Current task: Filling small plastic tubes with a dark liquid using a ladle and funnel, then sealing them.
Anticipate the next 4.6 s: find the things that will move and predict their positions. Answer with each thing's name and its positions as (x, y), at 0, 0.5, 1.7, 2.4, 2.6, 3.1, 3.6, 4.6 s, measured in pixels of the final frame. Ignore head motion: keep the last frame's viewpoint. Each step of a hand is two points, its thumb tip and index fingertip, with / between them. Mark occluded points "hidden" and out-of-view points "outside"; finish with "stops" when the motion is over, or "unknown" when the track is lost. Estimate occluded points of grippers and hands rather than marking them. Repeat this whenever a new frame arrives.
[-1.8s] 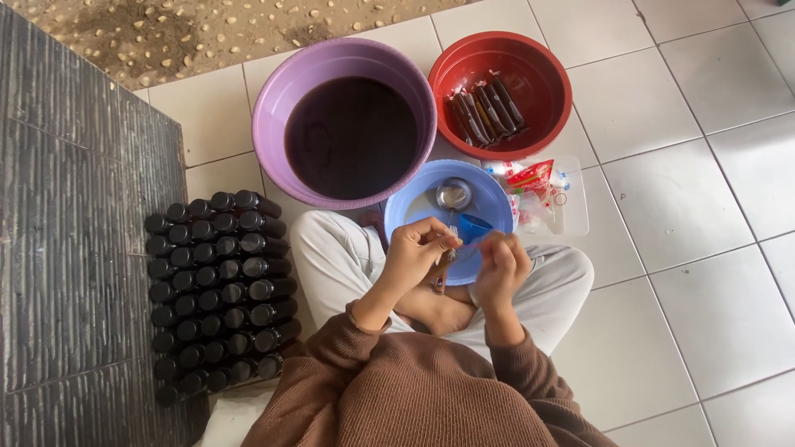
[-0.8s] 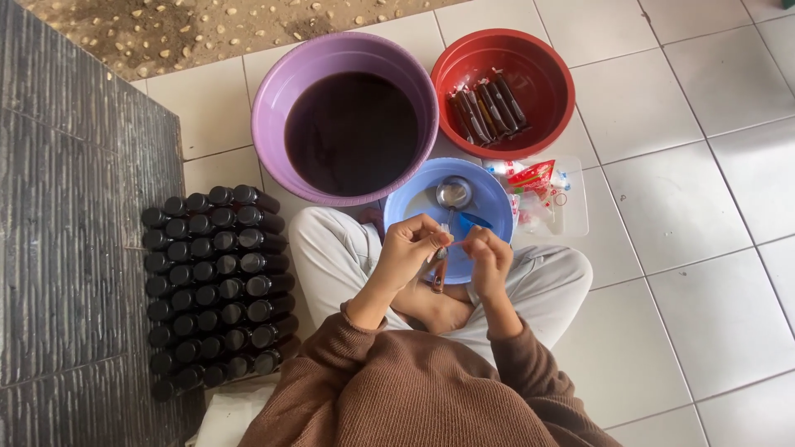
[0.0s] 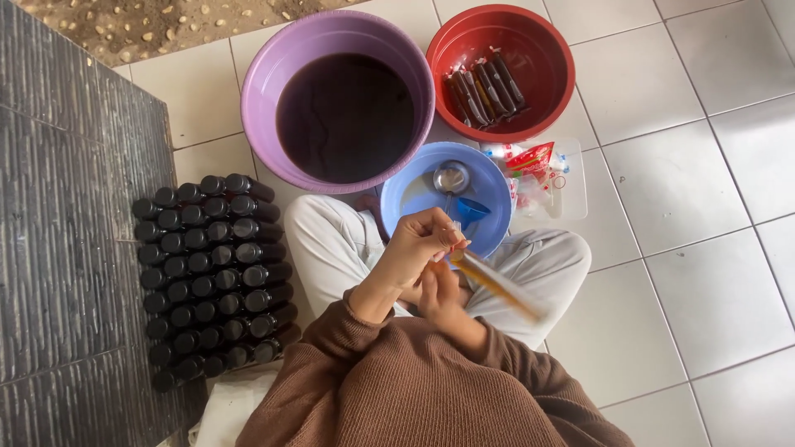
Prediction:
small plastic tube of dark liquid: (497, 287) (470, 216) (428, 233) (436, 228) (443, 230) (436, 237) (436, 222) (433, 206)
left hand: (463, 230)/(457, 235) (454, 215)/(454, 222) (432, 201)/(428, 202) (448, 209)/(444, 215) (452, 216)/(441, 214) (429, 233)/(432, 227) (448, 230)/(449, 210) (432, 181)/(427, 184)
right hand: (432, 265)/(423, 274) (434, 240)/(426, 221) (450, 225)/(435, 218) (440, 223)/(440, 221) (440, 227)/(448, 230) (436, 238)/(444, 236) (441, 219)/(439, 219) (437, 223)/(443, 227)

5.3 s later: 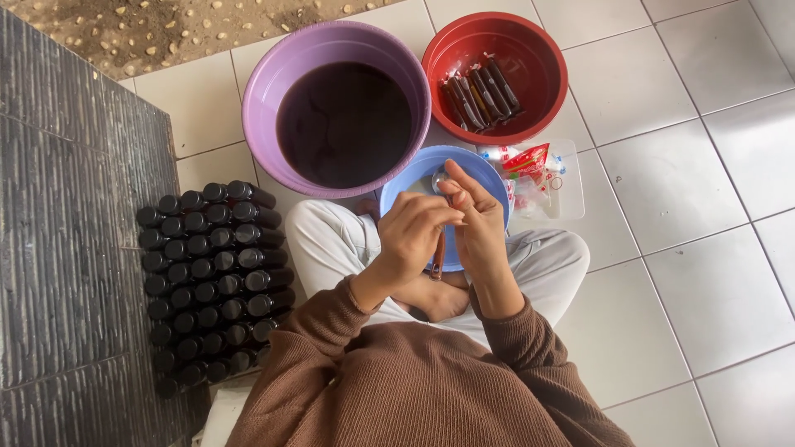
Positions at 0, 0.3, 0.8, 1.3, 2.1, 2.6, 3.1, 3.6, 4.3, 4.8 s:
small plastic tube of dark liquid: (443, 217) (446, 206) (445, 216) (438, 211) (445, 257) (431, 221) (436, 227) (441, 235) (450, 236) (452, 244)
left hand: (452, 204)/(461, 215) (446, 200)/(436, 189) (446, 203)/(435, 195) (447, 207)/(442, 195) (446, 232)/(438, 239) (430, 210)/(433, 224) (432, 199)/(436, 216) (438, 208)/(430, 209) (449, 206)/(452, 197) (453, 207)/(454, 205)
right hand: (454, 188)/(453, 163) (449, 202)/(465, 163) (453, 198)/(462, 185) (477, 218)/(463, 182) (483, 237)/(469, 260) (471, 222)/(470, 189) (480, 204)/(486, 184) (450, 220)/(502, 158) (459, 210)/(505, 159) (473, 202)/(501, 160)

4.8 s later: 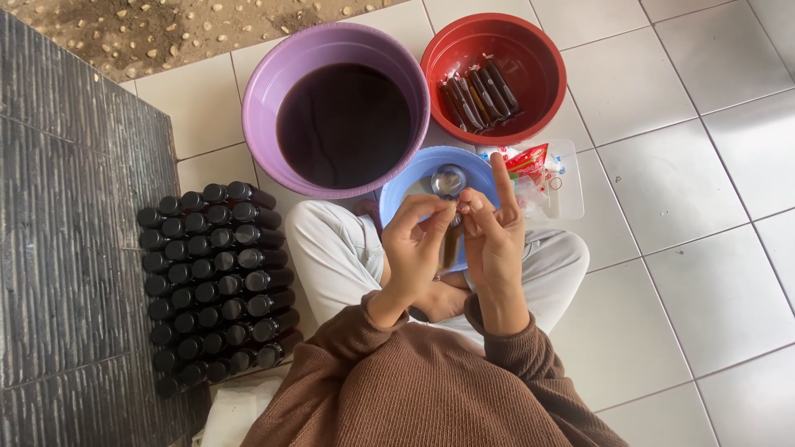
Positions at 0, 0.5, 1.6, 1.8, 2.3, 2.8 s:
small plastic tube of dark liquid: (451, 242) (438, 221) (434, 263) (443, 252) (461, 105) (478, 95)
left hand: (451, 205)/(452, 203) (437, 196)/(431, 194) (453, 204)/(454, 194) (456, 208)/(467, 197) (469, 120)/(451, 105) (489, 105)/(479, 100)
right hand: (472, 200)/(499, 158) (453, 203)/(474, 165) (456, 213)/(458, 212) (466, 191)/(464, 188) (464, 137)/(469, 129) (480, 116)/(478, 104)

